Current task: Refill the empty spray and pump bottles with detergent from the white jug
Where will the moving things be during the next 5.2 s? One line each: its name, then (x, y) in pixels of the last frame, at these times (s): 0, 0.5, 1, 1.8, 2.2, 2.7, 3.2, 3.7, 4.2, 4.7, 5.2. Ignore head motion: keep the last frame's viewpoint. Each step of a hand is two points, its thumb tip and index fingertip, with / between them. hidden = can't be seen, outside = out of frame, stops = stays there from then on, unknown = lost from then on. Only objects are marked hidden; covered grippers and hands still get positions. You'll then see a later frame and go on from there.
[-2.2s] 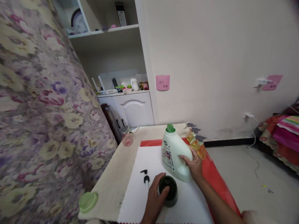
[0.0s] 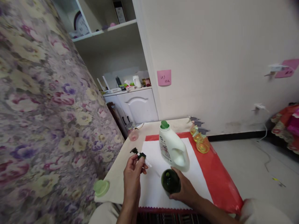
dark green bottle: (171, 182) (170, 182) (172, 184) (173, 182) (172, 183) (173, 183) (174, 183) (173, 187) (174, 188) (173, 191) (173, 191)
black pump head with tube: (141, 156) (157, 159) (164, 171) (164, 168) (165, 169) (166, 170) (166, 170) (166, 171) (165, 172) (164, 172) (165, 170)
left hand: (144, 158)/(140, 156) (161, 162)/(157, 159) (168, 175)/(164, 171) (169, 174)/(166, 173) (169, 176)/(165, 172) (169, 177)/(165, 166) (169, 179)/(166, 166) (169, 178)/(168, 167) (169, 178)/(169, 169) (169, 180)/(168, 170) (170, 177)/(167, 169)
right hand: (172, 200)/(172, 168) (172, 200)/(172, 168) (173, 201)/(172, 168) (174, 200)/(172, 168) (174, 201)/(172, 168) (174, 201)/(172, 168) (174, 202)/(172, 168) (175, 206)/(170, 170) (176, 208)/(170, 171) (177, 213)/(169, 173) (177, 213)/(169, 172)

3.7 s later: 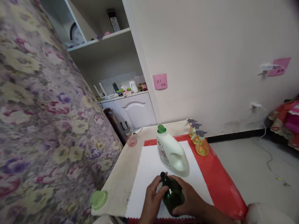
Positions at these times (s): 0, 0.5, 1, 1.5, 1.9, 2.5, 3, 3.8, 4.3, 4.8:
dark green bottle: (173, 195) (173, 197) (173, 200) (173, 200) (172, 201) (173, 197) (173, 200) (174, 200) (174, 199) (174, 202)
left hand: (168, 186)/(167, 173) (167, 186)/(167, 176) (167, 188)/(167, 177) (169, 184)/(166, 176) (167, 185)/(165, 174) (168, 184)/(165, 178) (169, 187)/(168, 178) (171, 189)/(170, 180) (169, 187)/(168, 180) (171, 190)/(170, 181)
right hand: (175, 216)/(170, 177) (176, 219)/(169, 177) outside/(168, 180) outside/(168, 179) outside/(167, 181) (177, 220)/(169, 178) outside/(168, 181) (178, 223)/(169, 180) (178, 222)/(169, 181) outside/(168, 181)

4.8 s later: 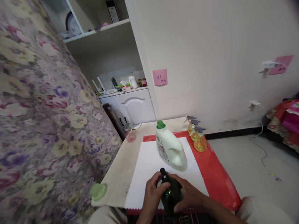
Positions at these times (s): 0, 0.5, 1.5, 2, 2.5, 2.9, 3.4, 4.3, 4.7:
dark green bottle: (171, 194) (170, 192) (181, 187) (203, 158) (207, 154) (206, 154) (204, 154) (204, 158) (204, 158)
black pump head with tube: (164, 174) (162, 172) (179, 166) (205, 142) (207, 141) (205, 142) (204, 141) (205, 146) (205, 146)
left hand: (169, 183)/(168, 175) (169, 181)/(167, 174) (182, 176)/(185, 166) (164, 173)/(164, 170) (161, 178)/(161, 176) (160, 178)/(161, 177) (160, 179)/(161, 177) (159, 182)/(162, 180) (159, 186)/(163, 181)
right hand: (176, 216)/(166, 174) (174, 215)/(165, 173) (189, 208)/(177, 167) (203, 166)/(206, 148) (203, 158)/(210, 146) (203, 161)/(210, 147) (202, 160)/(209, 146) (197, 179)/(197, 170) (177, 194)/(175, 187)

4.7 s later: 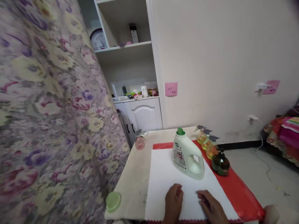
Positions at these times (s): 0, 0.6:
left hand: (180, 193)/(183, 188) (183, 211)/(185, 195)

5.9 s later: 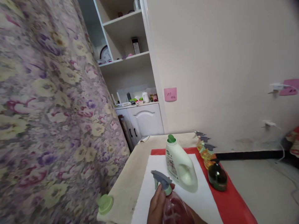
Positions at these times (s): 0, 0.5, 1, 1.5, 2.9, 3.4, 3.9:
pink spray bottle: (177, 210) (177, 210) (177, 213) (177, 214) (174, 205) (175, 200) (177, 201)
gray and green spray trigger head: (162, 180) (163, 181) (162, 184) (162, 182) (144, 171) (152, 175) (152, 177)
left hand: (165, 189)/(169, 182) (170, 191)/(170, 186) (167, 194)/(171, 189) (170, 192)/(170, 186) (148, 174)/(149, 174) (153, 177)/(154, 182) (149, 185)/(151, 182)
right hand: (177, 209)/(170, 202) (175, 212)/(168, 197) (177, 217)/(168, 207) outside/(168, 196) (175, 219)/(176, 192) (176, 206)/(176, 189) (184, 221)/(182, 187)

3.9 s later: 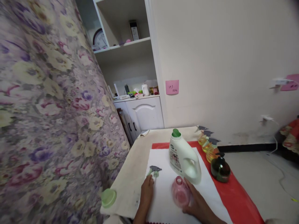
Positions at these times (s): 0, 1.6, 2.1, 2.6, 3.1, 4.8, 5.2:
white detergent jug: (184, 157) (189, 155) (224, 184) (230, 194) (225, 191) (228, 185) (226, 185)
left hand: (152, 178)/(154, 176) (181, 201)/(173, 177) (178, 194)/(173, 175) (179, 183)/(181, 175) (180, 183)/(181, 175) (181, 183)/(183, 177) unknown
right hand: (188, 211)/(185, 179) (194, 155)/(197, 151) (225, 182)/(230, 176) (229, 191)/(213, 169) (224, 189)/(208, 169) (226, 186)/(205, 166) (224, 186)/(204, 166)

